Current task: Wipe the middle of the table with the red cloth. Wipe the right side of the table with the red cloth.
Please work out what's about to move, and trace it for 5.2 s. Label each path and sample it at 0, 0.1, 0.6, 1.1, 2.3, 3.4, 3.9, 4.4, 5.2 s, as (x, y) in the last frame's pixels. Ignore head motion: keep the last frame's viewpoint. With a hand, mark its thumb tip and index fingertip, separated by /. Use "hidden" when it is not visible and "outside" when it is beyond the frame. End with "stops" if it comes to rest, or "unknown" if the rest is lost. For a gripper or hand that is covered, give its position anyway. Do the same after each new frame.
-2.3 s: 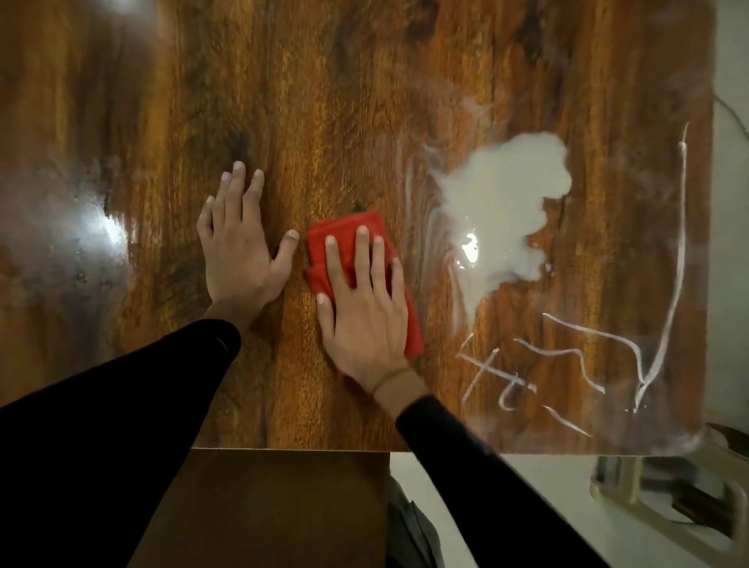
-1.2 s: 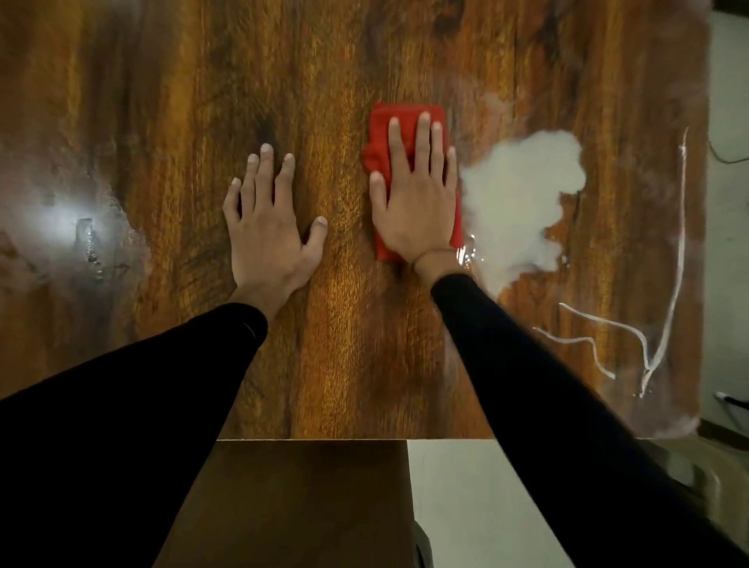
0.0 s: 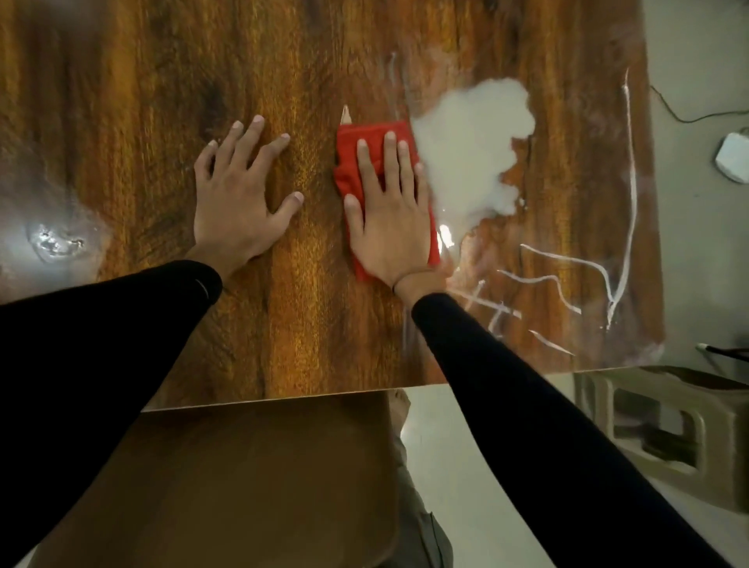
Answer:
red cloth: (385, 199) (400, 260) (523, 294) (453, 309) (632, 301) (544, 265) (590, 115) (553, 71) (444, 85)
left hand: (302, 186)/(279, 127) (298, 184)/(276, 130) (373, 260)/(358, 215) (375, 260)/(362, 215) (434, 267)/(393, 227) (419, 266)/(386, 225) (418, 265)/(384, 225) (427, 265)/(388, 227) (424, 264)/(386, 225)
right hand: (351, 189)/(372, 138) (365, 254)/(384, 201) (497, 281)/(521, 235) (416, 302)/(438, 252) (612, 285)/(650, 253) (531, 243)/(576, 222) (572, 101)/(599, 64) (525, 76)/(515, 28) (432, 75)/(399, 57)

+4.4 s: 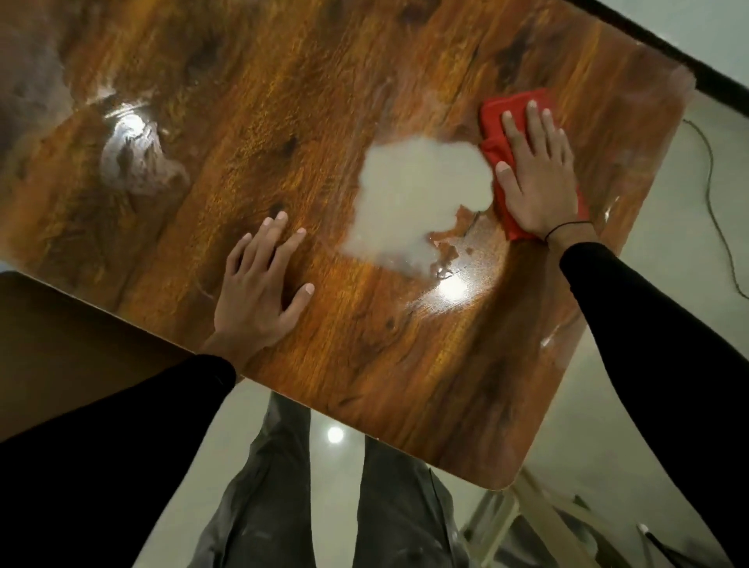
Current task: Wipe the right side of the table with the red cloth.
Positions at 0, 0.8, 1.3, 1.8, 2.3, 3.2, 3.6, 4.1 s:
red cloth: (530, 164) (412, 127) (412, 146) (403, 202) (353, 247) (394, 286) (488, 200) (402, 307)
left hand: (311, 277)/(296, 225) (310, 275)/(296, 223) (310, 274)/(297, 224) (309, 274)/(295, 224) (288, 270)/(262, 214) (281, 283)/(273, 223) (287, 268)/(272, 222) (288, 271)/(272, 221)
right hand: (498, 156)/(512, 107) (397, 111)/(381, 83) (382, 144)/(370, 99) (372, 218)/(347, 172) (330, 260)/(294, 241) (364, 287)/(372, 238) (468, 183)/(499, 146) (373, 317)/(377, 266)

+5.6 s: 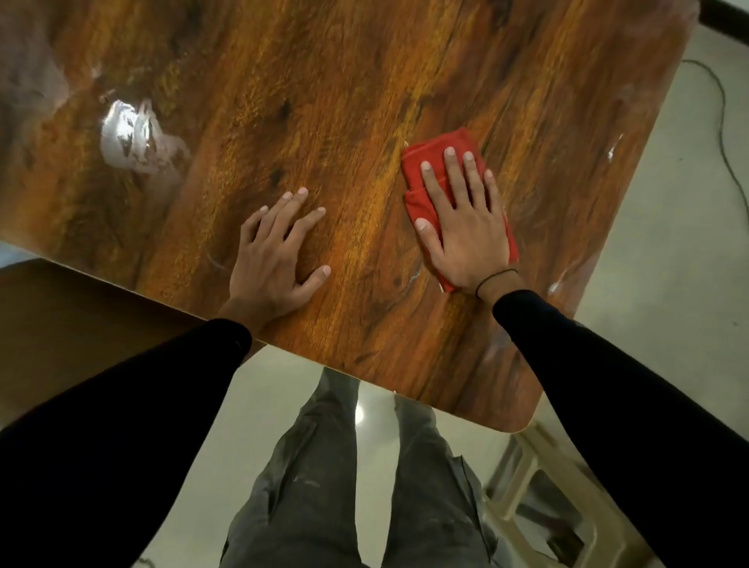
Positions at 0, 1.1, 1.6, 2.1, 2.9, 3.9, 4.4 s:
red cloth: (458, 208) (515, 315) (540, 269) (542, 301) (612, 135) (642, 11) (645, 58)
left hand: (331, 259)/(316, 202) (424, 273)/(416, 231) (426, 273)/(416, 229) (428, 274)/(416, 230) (430, 269)/(410, 229) (561, 163)/(529, 126) (560, 160)/(524, 123)
right hand: (418, 211)/(434, 157) (477, 307)/(516, 265) (505, 276)/(522, 223) (511, 282)/(566, 256) (580, 121)/(633, 82) outside (617, 59)/(665, 12)

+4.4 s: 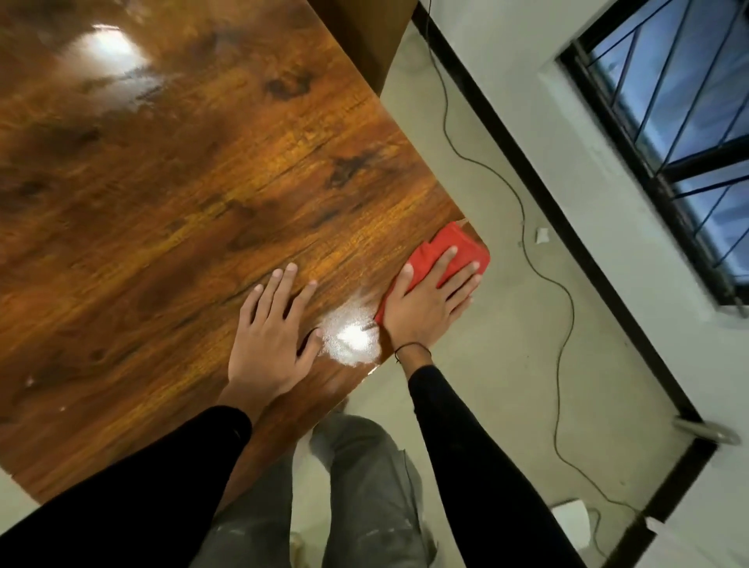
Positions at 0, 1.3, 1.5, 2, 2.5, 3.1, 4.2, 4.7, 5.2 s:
red cloth: (433, 278) (314, 125) (257, 173) (262, 138) (44, 325) (30, 344) (124, 515) (174, 338) (270, 406)
left hand: (318, 322)/(306, 275) (222, 234)/(161, 208) (224, 235)/(161, 209) (181, 256)/(99, 239) outside/(8, 457) outside/(56, 433) outside/(90, 524) outside/(129, 547) (213, 551)/(221, 472)
right hand: (412, 266)/(458, 253) (281, 139)/(283, 83) (236, 208)/(205, 150) (232, 151)/(229, 96) (48, 378)/outside (23, 391)/outside (136, 560)/outside (172, 374)/(105, 370) (275, 445)/(219, 435)

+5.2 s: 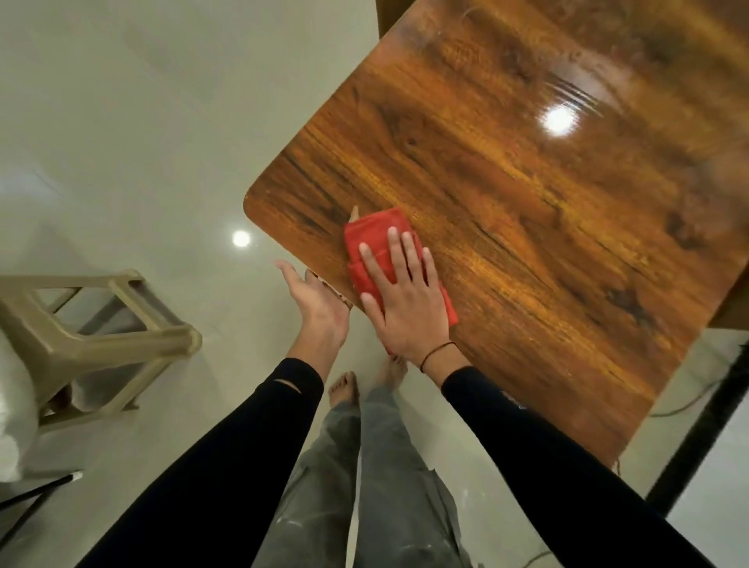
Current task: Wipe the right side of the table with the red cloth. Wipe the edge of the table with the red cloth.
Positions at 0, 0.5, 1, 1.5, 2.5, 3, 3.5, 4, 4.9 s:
red cloth: (398, 276) (537, 264) (502, 350) (527, 293) (557, 281) (606, 399) (653, 279) (663, 279) (731, 209)
left hand: (275, 256)/(318, 253) (345, 304)/(362, 302) (390, 357)/(411, 333) (414, 394)/(447, 355) (476, 436)/(472, 394) (496, 475)/(502, 419) (537, 406)/(489, 427) (579, 375)/(534, 368) (671, 272)/(616, 251)
right hand: (362, 289)/(370, 239) (507, 262)/(521, 219) (473, 373)/(464, 324) (499, 319)/(483, 273) (536, 308)/(514, 264) (626, 428)/(584, 435) (624, 285)/(634, 238) (661, 308)/(621, 280) (725, 237)/(692, 206)

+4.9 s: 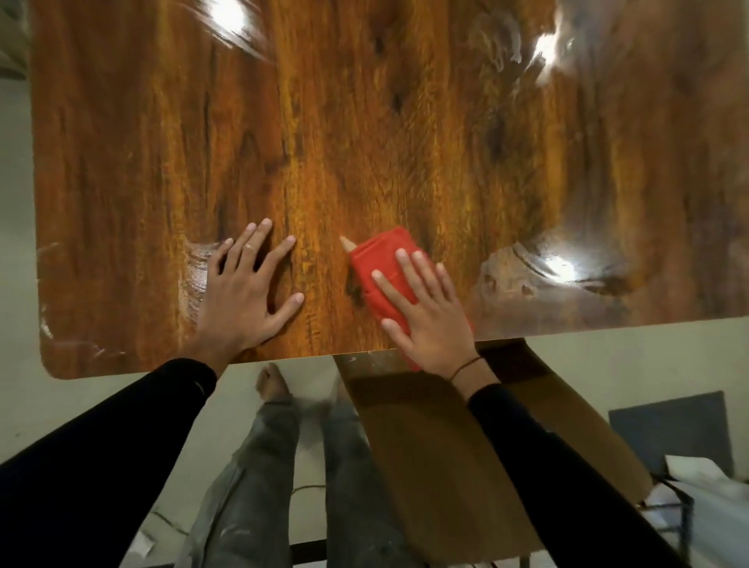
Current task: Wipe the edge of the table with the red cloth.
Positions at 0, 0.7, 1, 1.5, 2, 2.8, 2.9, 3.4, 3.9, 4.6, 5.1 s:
red cloth: (407, 297) (439, 265) (440, 286) (582, 247) (537, 279) (582, 174) (546, 164) (576, 154) (481, 66) (618, 8) (596, 20)
left hand: (303, 287)/(285, 232) (302, 288)/(285, 233) (304, 288)/(286, 233) (494, 260)/(480, 215) (484, 253)/(478, 213) (477, 251)/(442, 202) (476, 252)/(443, 202) (462, 236)/(406, 201) (475, 237)/(425, 196) (566, 137)/(518, 93) (558, 137)/(517, 92)
right hand: (384, 315)/(384, 266) (409, 252)/(452, 224) (414, 303)/(415, 255) (555, 245)/(582, 209) (508, 294)/(519, 248) (556, 168)/(589, 134) (515, 167)/(537, 124) (557, 179)/(538, 138) (466, 92)/(440, 46) (601, 15)/outside (564, 15)/outside

